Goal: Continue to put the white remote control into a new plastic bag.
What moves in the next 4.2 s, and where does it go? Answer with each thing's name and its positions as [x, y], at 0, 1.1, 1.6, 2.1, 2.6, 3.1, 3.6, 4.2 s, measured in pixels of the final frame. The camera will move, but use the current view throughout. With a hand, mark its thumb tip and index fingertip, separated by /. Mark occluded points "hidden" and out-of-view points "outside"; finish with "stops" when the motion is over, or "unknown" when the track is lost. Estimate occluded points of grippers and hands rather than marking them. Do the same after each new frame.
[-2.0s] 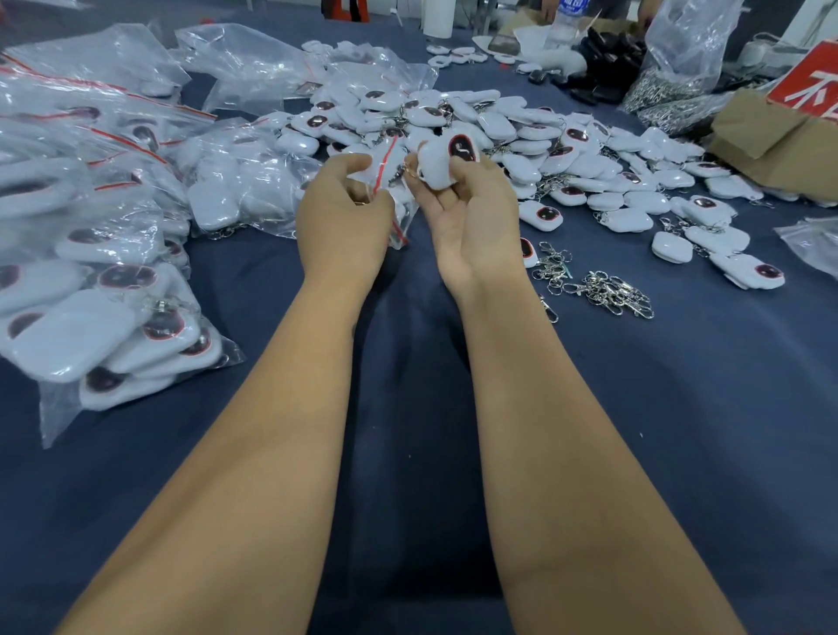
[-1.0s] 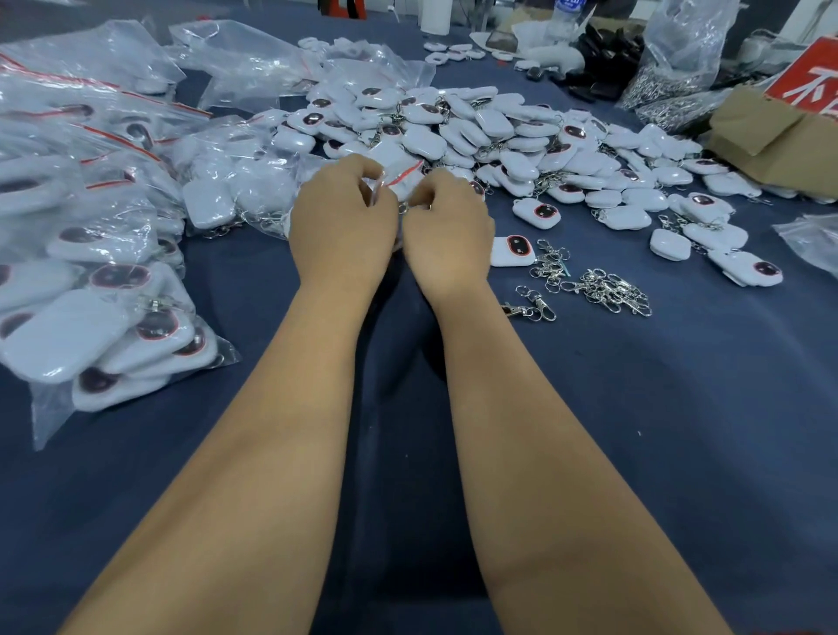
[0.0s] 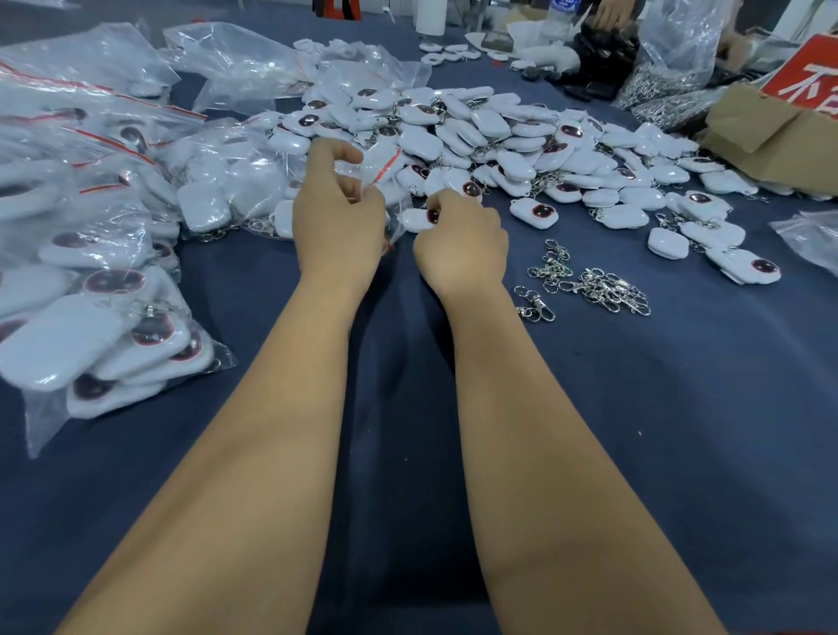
clear zip bag with red seal: [369, 177] [358, 186] [362, 170] [361, 167] [361, 168] [359, 169] [324, 181] [318, 181]
white keychain remote: [420, 219] [583, 218] stops
white keychain remote: [453, 183] [453, 183] [444, 185] [446, 199] [436, 182] [416, 200] [410, 207] [411, 206]
left hand: [363, 196]/[367, 160] [332, 195]/[335, 163] [372, 194]/[394, 186] [372, 204]/[396, 186] [378, 201]/[398, 182] [377, 206]/[403, 187] [394, 201]/[407, 190] [400, 203]/[404, 189]
right hand: [438, 231]/[432, 205] [421, 222]/[438, 168] [443, 221]/[456, 198] [423, 224]/[456, 189] [417, 205]/[420, 184] [414, 219]/[425, 162] [410, 209]/[396, 186] [420, 214]/[400, 186]

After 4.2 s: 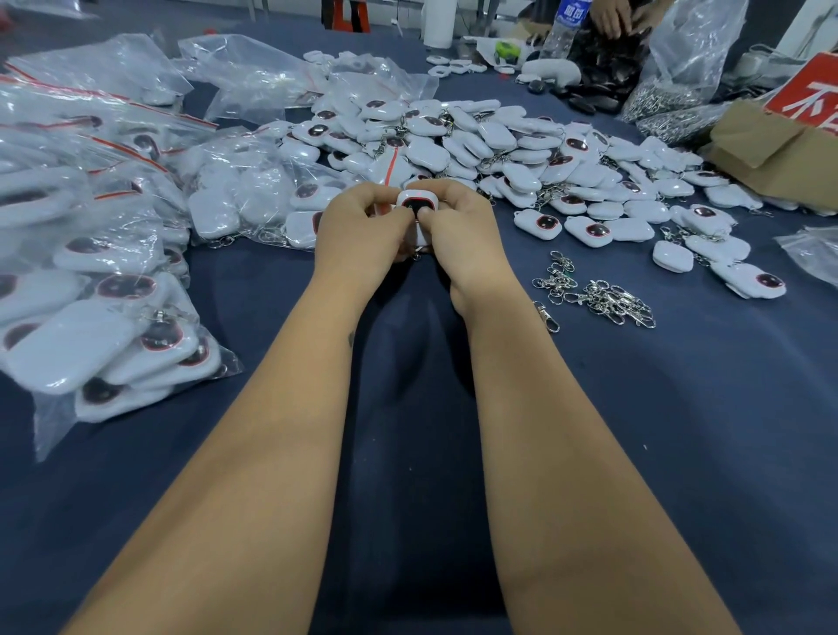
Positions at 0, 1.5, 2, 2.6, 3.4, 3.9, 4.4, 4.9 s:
clear zip bag with red seal: [327, 191] [385, 189] [339, 194] [358, 178] [326, 221] stops
white keychain remote: hidden hidden hidden [393, 151] [459, 171] [430, 196] [431, 204] [431, 212]
left hand: [408, 213]/[412, 200] [366, 162]/[377, 159] [284, 175]/[294, 170] [346, 183]/[350, 176] [438, 183]/[446, 168] [418, 196]/[426, 201] [422, 191]/[436, 198] [426, 203]/[440, 196]
right hand: [427, 225]/[407, 196] [386, 199]/[387, 192] [451, 213]/[435, 188] [371, 207]/[388, 153] [448, 204]/[433, 207] [429, 216]/[425, 216] [427, 219]/[423, 219] [433, 207]/[418, 215]

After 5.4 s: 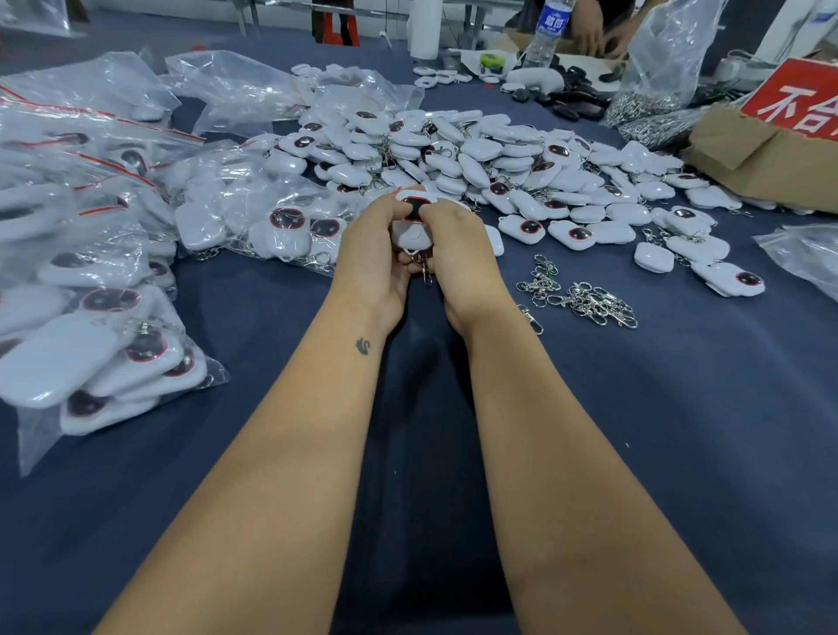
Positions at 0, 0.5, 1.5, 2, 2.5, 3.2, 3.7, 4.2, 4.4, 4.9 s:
clear zip bag with red seal: [309, 230] [309, 230] [294, 217] [297, 221] [307, 233] stops
white keychain remote: [414, 220] [428, 216] [385, 223] hidden hidden hidden hidden hidden hidden hidden
white keychain remote: hidden hidden hidden [425, 230] [420, 230] [413, 230] [405, 218] [409, 217] [413, 217] [415, 221]
left hand: [410, 213]/[420, 205] [425, 212]/[444, 214] [349, 185]/[354, 178] [371, 180]/[379, 164] [418, 210]/[448, 223] [409, 213]/[431, 195] [395, 221]/[412, 195] [405, 217]/[413, 188] [409, 213]/[409, 178] [413, 221]/[421, 184]
right hand: [419, 217]/[407, 226] [430, 215]/[413, 217] [384, 242]/[356, 214] [428, 237]/[408, 211] [456, 223]/[442, 226] [412, 215]/[401, 203] [410, 243]/[418, 197] [416, 235]/[417, 198] [421, 222]/[418, 194] [421, 222]/[416, 196]

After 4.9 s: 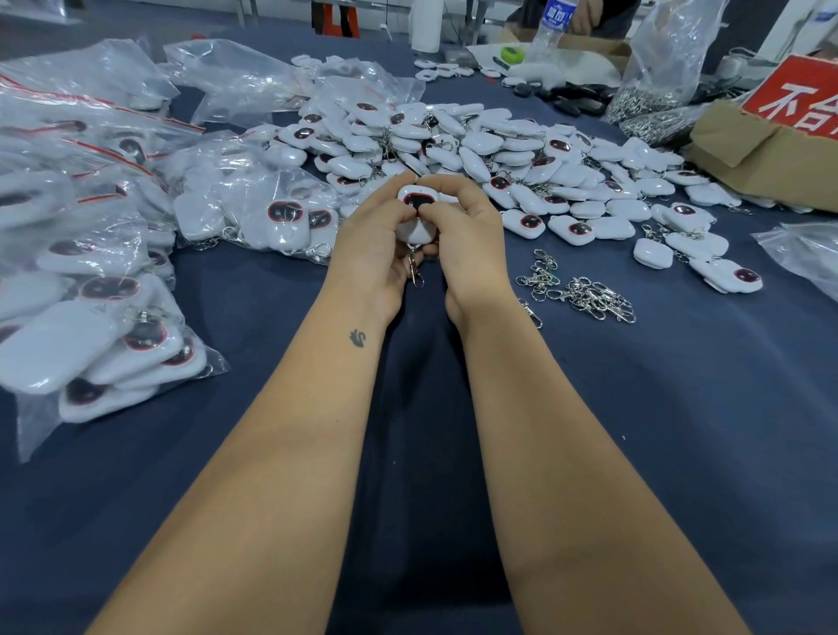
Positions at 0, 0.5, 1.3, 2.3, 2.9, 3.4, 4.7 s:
clear zip bag with red seal: [305, 224] [305, 224] [371, 225] [374, 211] [311, 224] stops
white keychain remote: [416, 213] [418, 214] [445, 177] hidden hidden hidden hidden
white keychain remote: hidden hidden [425, 207] [425, 207] [443, 211] [427, 207] [423, 208]
left hand: [414, 214]/[422, 176] [410, 217]/[420, 181] [331, 175]/[357, 175] [358, 186]/[365, 167] [425, 186]/[445, 172] [418, 190]/[418, 169] [416, 197]/[430, 182]
right hand: [422, 214]/[417, 188] [423, 218]/[417, 190] [451, 195]/[466, 185] [441, 225]/[433, 187] [467, 197]/[445, 213] [434, 213]/[432, 208] [425, 207]/[422, 209]

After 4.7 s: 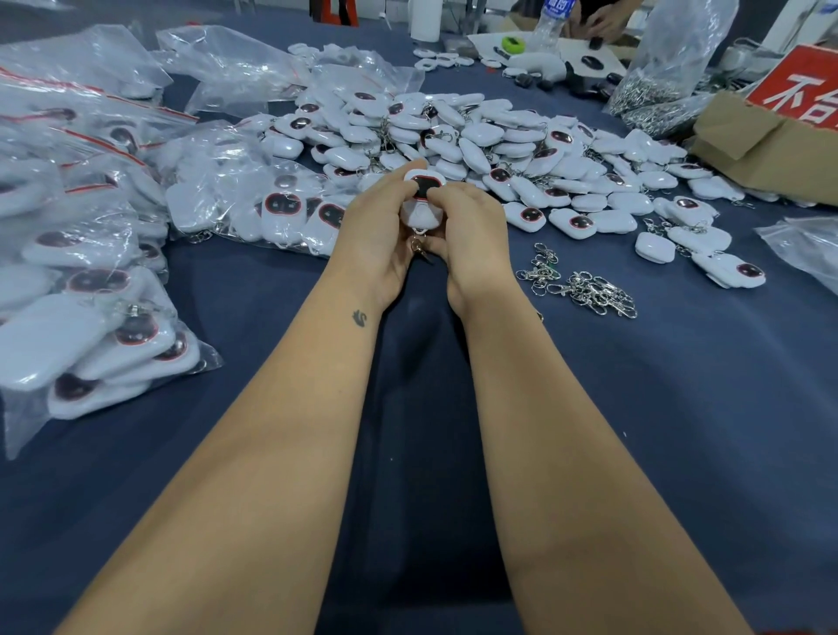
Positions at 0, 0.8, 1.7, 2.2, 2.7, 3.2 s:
clear zip bag with red seal: [306, 216] [306, 216] [306, 216] [283, 213] [279, 210] [276, 209]
white keychain remote: [422, 200] [422, 203] [450, 182] [435, 171] [421, 177] [392, 186]
left hand: [414, 189]/[429, 173] [425, 196]/[441, 174] [379, 163]/[400, 141] [362, 203]/[367, 182] [362, 182]/[372, 168] [360, 170]/[369, 148]
right hand: [424, 199]/[421, 201] [422, 194]/[414, 198] [452, 180]/[460, 183] [440, 188]/[455, 164] [419, 193]/[431, 184] [395, 225]/[363, 216]

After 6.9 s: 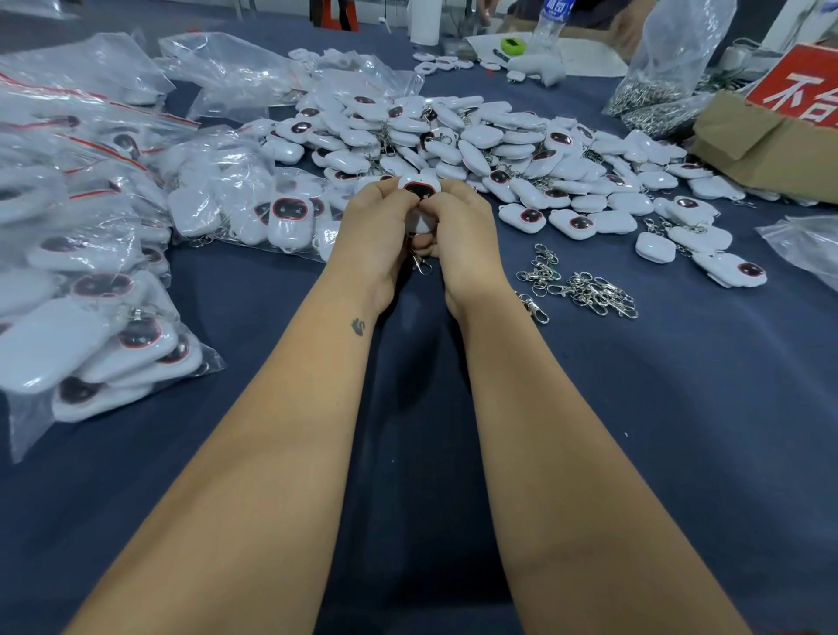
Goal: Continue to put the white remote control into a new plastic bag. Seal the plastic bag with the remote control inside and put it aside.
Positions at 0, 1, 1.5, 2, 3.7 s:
clear zip bag with red seal: [291, 217] [291, 217] [289, 214] [273, 211] [432, 248]
white keychain remote: [419, 203] [423, 203] [467, 184] [393, 197] hidden
left hand: [419, 200]/[426, 186] [420, 200]/[431, 192] [387, 212]/[365, 196] [350, 160]/[362, 165] [360, 159]/[382, 177]

